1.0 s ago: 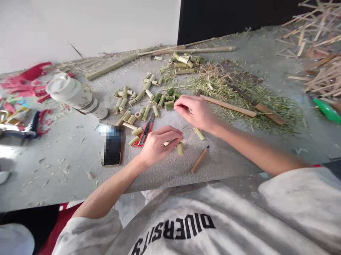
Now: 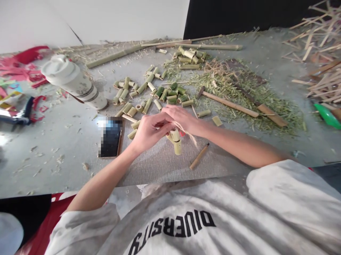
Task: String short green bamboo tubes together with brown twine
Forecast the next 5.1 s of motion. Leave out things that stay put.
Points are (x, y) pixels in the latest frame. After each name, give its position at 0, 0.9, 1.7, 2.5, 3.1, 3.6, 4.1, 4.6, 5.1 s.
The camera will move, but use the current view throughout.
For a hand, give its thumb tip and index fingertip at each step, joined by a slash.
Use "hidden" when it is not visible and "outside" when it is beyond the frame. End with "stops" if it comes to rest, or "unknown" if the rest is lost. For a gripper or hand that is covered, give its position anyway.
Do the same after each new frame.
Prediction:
red utility knife: (181, 132) (192, 126) (193, 126) (198, 125) (225, 104) (206, 110) (209, 101) stops
long green bamboo tube: hidden hidden hidden hidden (192, 131) (192, 131) (182, 137) (186, 105) (181, 111)
short green bamboo tube: (177, 147) (181, 135) hidden hidden hidden (167, 131) stops
green bamboo tube: (175, 135) (171, 133) (183, 128) (184, 131) (178, 130) (174, 130) (174, 130) (176, 117) (171, 116)
short piece of brown twine: (185, 131) (179, 124) (184, 121) (187, 132) (188, 132) (168, 113) (159, 116) hidden hidden
left hand: (175, 123)/(174, 127) (173, 119)/(172, 122) (183, 121)/(182, 123) (184, 124)/(183, 125) (183, 129)/(181, 134) (165, 116)/(160, 123) (174, 165)/(173, 158) (174, 131)/(170, 120) (170, 116)/(170, 110)
right hand: (165, 121)/(166, 121) (196, 126)/(198, 131) (195, 125)/(196, 127) (199, 126)/(197, 128) (221, 108)/(217, 108) (206, 112)/(204, 111) (182, 143)/(177, 136) (183, 107)/(181, 113) (189, 99)/(193, 107)

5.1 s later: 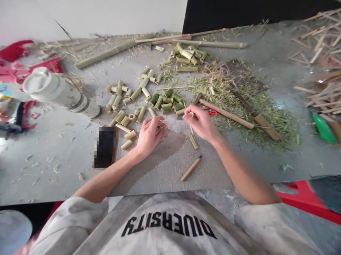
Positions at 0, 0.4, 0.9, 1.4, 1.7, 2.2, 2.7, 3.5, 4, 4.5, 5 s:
thin bamboo stick: (192, 130) (192, 130) (192, 130) (192, 130) (192, 130) (192, 130) (192, 130) (192, 130) (198, 124) (205, 116) (200, 128)
long green bamboo tube: (172, 128) (168, 131) (164, 135) (165, 132) (166, 131) (165, 138) (162, 135) (161, 131) (160, 137) (161, 131) (166, 133)
left hand: (163, 127)/(163, 122) (158, 118)/(156, 116) (150, 118)/(148, 119) (167, 133)/(166, 131) (169, 134)/(167, 131) (166, 132)/(168, 130) (164, 131)/(164, 128) (162, 130)/(161, 129) (159, 132)/(164, 130) (162, 129)/(162, 128) (166, 131)/(168, 126)
right hand: (181, 115)/(186, 121) (166, 136)/(166, 124) (167, 131)/(167, 134) (168, 131)/(170, 130) (168, 131)/(169, 132) (172, 133)/(173, 136) (194, 113)/(193, 116) (191, 125)/(194, 127) (193, 122)/(196, 127) (210, 117)/(211, 122) (205, 128)/(208, 134)

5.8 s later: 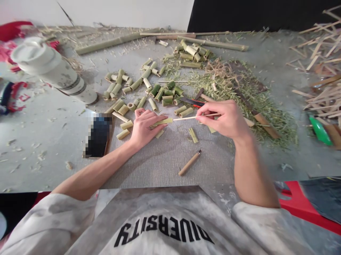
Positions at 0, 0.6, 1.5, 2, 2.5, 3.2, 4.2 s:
thin bamboo stick: (193, 118) (188, 118) (188, 117) (187, 116) (184, 116) (184, 117) (169, 87)
right hand: (197, 117)/(198, 119) (192, 118)/(191, 119) (194, 116)/(195, 118) (195, 115)/(197, 117) (191, 116)/(193, 118) (190, 116)/(191, 118) (175, 121)/(176, 120)

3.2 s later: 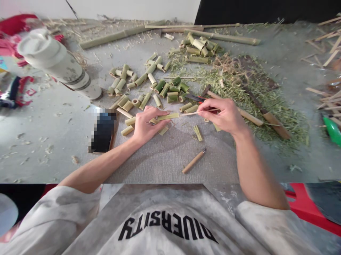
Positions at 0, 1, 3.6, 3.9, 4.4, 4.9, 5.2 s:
thin bamboo stick: (190, 114) (173, 82) stops
long green bamboo tube: (168, 117) (175, 116) (205, 97) (215, 95) stops
left hand: (172, 120)/(169, 115) (166, 117)/(166, 114) (167, 100)/(161, 103) (178, 90)/(175, 96) (175, 103)/(176, 108) unknown
right hand: (197, 113)/(198, 115) (180, 119)/(181, 118) (206, 95)/(209, 99) (196, 101)/(191, 107) (185, 115)/(185, 121) (181, 114)/(180, 116) (214, 95)/(212, 95)

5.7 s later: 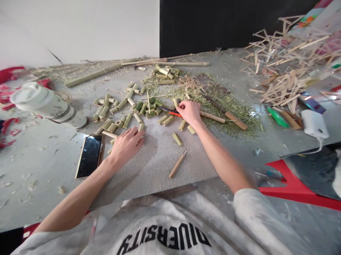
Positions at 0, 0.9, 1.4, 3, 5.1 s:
long green bamboo tube: (176, 103) (152, 129) (151, 132) (151, 136) (151, 136)
long brown twine: (191, 84) (191, 84) (191, 84) (191, 84) (204, 70)
left hand: (141, 138)/(143, 136) (143, 140)/(142, 129) (145, 141)/(147, 138) (100, 75)/(100, 78) (179, 131)/(183, 126)
right hand: (177, 106)/(179, 110) (160, 129)/(156, 129) (156, 135)/(154, 135) (175, 111)/(174, 115) (208, 35)/(208, 48)

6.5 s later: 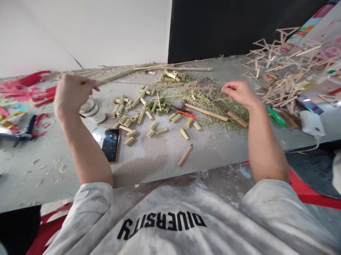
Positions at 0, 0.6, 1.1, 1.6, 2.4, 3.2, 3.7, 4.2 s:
long brown twine: (205, 89) (180, 84) (183, 103) (179, 116) (173, 136) (164, 138) stops
left hand: (95, 87)/(98, 91) (92, 79)/(95, 86) unknown
right hand: (220, 90)/(221, 93) (249, 94)/(251, 98) (260, 78)/(256, 90) (231, 51)/(243, 58) (167, 118)/(170, 124) (162, 131)/(160, 124) (159, 134)/(158, 132) (163, 130)/(165, 132)

